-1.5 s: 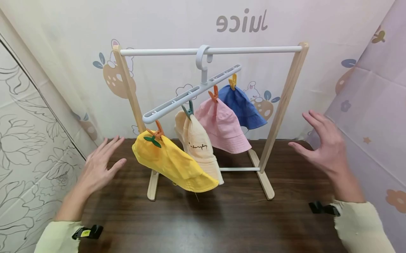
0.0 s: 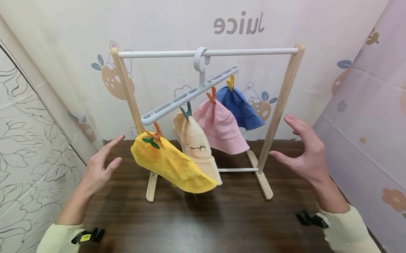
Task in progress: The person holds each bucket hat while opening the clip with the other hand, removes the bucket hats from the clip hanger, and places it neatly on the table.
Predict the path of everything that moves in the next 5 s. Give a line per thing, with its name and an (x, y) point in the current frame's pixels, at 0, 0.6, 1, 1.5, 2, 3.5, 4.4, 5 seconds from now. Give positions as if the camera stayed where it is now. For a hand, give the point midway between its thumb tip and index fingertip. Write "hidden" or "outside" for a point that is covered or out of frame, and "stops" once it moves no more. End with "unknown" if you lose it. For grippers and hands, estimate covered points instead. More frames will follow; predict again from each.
yellow bucket hat: (171, 164) (171, 164) (171, 164) (171, 164) (171, 164) (177, 166) (182, 167) (192, 168)
left hand: (126, 147) (128, 146) (131, 145) (136, 144) (138, 144) (148, 149) (160, 155) (169, 157)
right hand: (287, 135) (275, 138) (271, 138) (264, 139) (257, 137) (240, 138) (232, 141) (233, 141)

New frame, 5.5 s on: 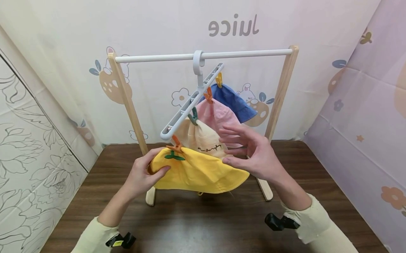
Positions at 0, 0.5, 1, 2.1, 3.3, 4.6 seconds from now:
yellow bucket hat: (196, 171) (200, 171) (205, 171) (209, 173) (209, 175) (205, 179)
left hand: (173, 161) (179, 162) (185, 163) (195, 165) (196, 167) (188, 172)
right hand: (229, 143) (224, 144) (223, 144) (217, 147) (206, 151) (203, 150)

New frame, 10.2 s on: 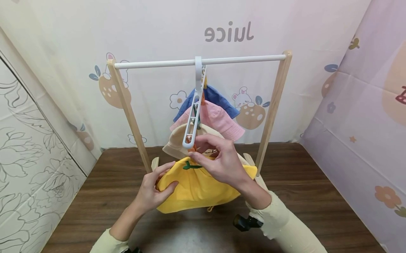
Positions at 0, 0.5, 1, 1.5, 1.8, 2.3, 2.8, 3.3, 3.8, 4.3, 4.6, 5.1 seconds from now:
yellow bucket hat: (200, 186) (200, 186) (199, 187) (199, 188) (198, 189) (198, 189) (197, 190) (194, 191) (193, 193) (191, 192) stops
left hand: (182, 175) (181, 177) (180, 178) (181, 179) (180, 181) (180, 181) (179, 181) (178, 183) (177, 185) (175, 185) (172, 187) (171, 186)

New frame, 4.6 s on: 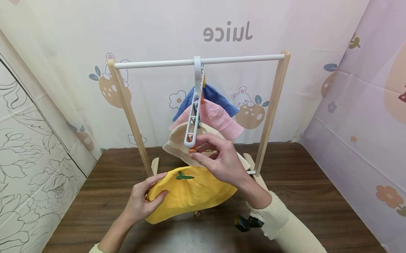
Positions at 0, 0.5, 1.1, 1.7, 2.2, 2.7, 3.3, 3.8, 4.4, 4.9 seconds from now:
yellow bucket hat: (189, 193) (188, 193) (186, 194) (184, 195) (182, 194) (180, 194) (179, 193) (179, 193) (177, 193) (174, 193)
left hand: (171, 186) (170, 186) (167, 186) (165, 187) (162, 187) (159, 186) (159, 185) (158, 186) (156, 185) (153, 185)
right hand: (197, 150) (196, 151) (196, 151) (194, 150) (189, 148) (186, 146) (185, 144) (186, 144) (191, 146) (197, 149)

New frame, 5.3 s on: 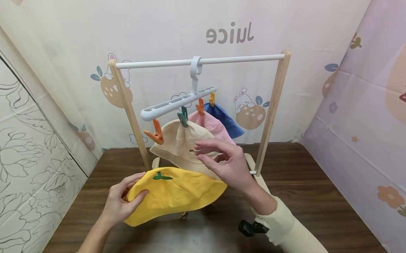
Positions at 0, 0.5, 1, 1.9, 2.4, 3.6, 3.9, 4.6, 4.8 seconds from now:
yellow bucket hat: (173, 193) (169, 194) (162, 195) (150, 197) (141, 199) (122, 201) (117, 200) (110, 199) (109, 200)
left hand: (150, 186) (145, 186) (140, 185) (128, 186) (120, 188) (101, 191) (97, 192) (93, 190) (93, 190)
right hand: (204, 152) (215, 149) (225, 148) (233, 147) (239, 147) (253, 148) stops

